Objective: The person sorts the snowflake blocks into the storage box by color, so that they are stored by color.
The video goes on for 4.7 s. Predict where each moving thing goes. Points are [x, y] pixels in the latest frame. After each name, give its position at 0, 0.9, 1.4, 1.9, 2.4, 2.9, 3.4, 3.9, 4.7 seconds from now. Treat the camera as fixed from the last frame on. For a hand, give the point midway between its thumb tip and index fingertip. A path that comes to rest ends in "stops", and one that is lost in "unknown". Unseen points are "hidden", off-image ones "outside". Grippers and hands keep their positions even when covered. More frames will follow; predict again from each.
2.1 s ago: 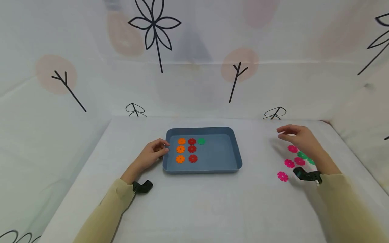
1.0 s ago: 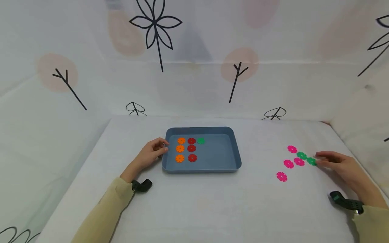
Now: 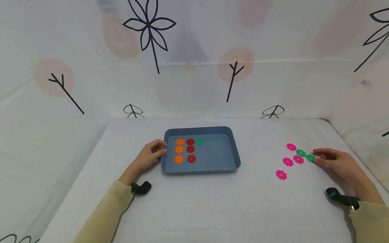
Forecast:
green snowflake block: [310, 158] [313, 157] [317, 157] [317, 157] [301, 144] [267, 135] [231, 135] [211, 142] [201, 149]
right hand: [320, 156] [319, 155] [320, 157] [322, 152] [310, 142] [275, 134] [240, 134] [218, 140] [208, 146]

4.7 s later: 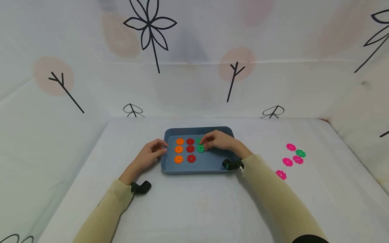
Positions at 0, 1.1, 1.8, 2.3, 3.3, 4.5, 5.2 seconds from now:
right hand: [208, 146] [208, 145] [209, 139] [239, 127] [310, 149] stops

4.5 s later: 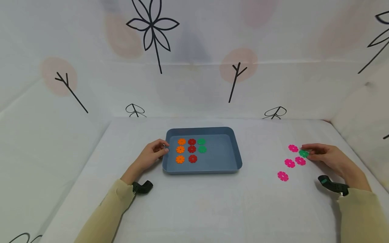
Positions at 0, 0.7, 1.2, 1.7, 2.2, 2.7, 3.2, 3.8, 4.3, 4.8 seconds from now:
green snowflake block: [304, 154] [309, 154] [309, 155] [313, 152] [301, 140] [263, 139] [231, 144] [211, 155] [207, 158] [205, 157]
right hand: [311, 152] [313, 152] [313, 150] [320, 146] [309, 138] [271, 137] [237, 142] [216, 152] [212, 155] [210, 154]

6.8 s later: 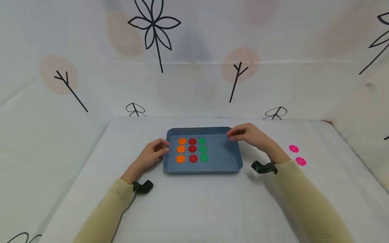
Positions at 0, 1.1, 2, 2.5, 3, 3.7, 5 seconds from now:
right hand: [235, 137] [302, 143] [301, 148] [300, 149] [301, 149] [302, 147] [305, 142]

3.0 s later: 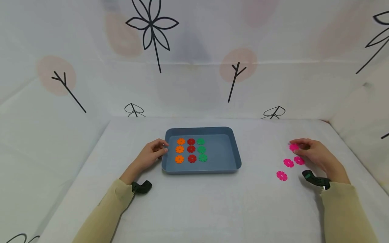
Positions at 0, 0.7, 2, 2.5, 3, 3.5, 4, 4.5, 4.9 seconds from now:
pink snowflake block: [294, 146] [297, 146] [294, 145] [280, 138] [253, 133] [230, 129] [215, 132] [209, 135] [210, 136]
right hand: [299, 148] [300, 146] [304, 142] [289, 136] [262, 131] [238, 127] [222, 129] [218, 133] [218, 135]

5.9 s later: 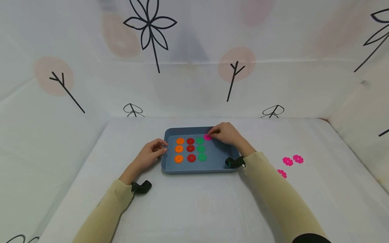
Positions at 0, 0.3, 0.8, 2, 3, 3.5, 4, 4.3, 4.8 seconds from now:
right hand: [216, 135] [216, 135] [216, 132] [292, 144] [304, 155] [303, 157] [302, 156] [302, 156] [304, 153]

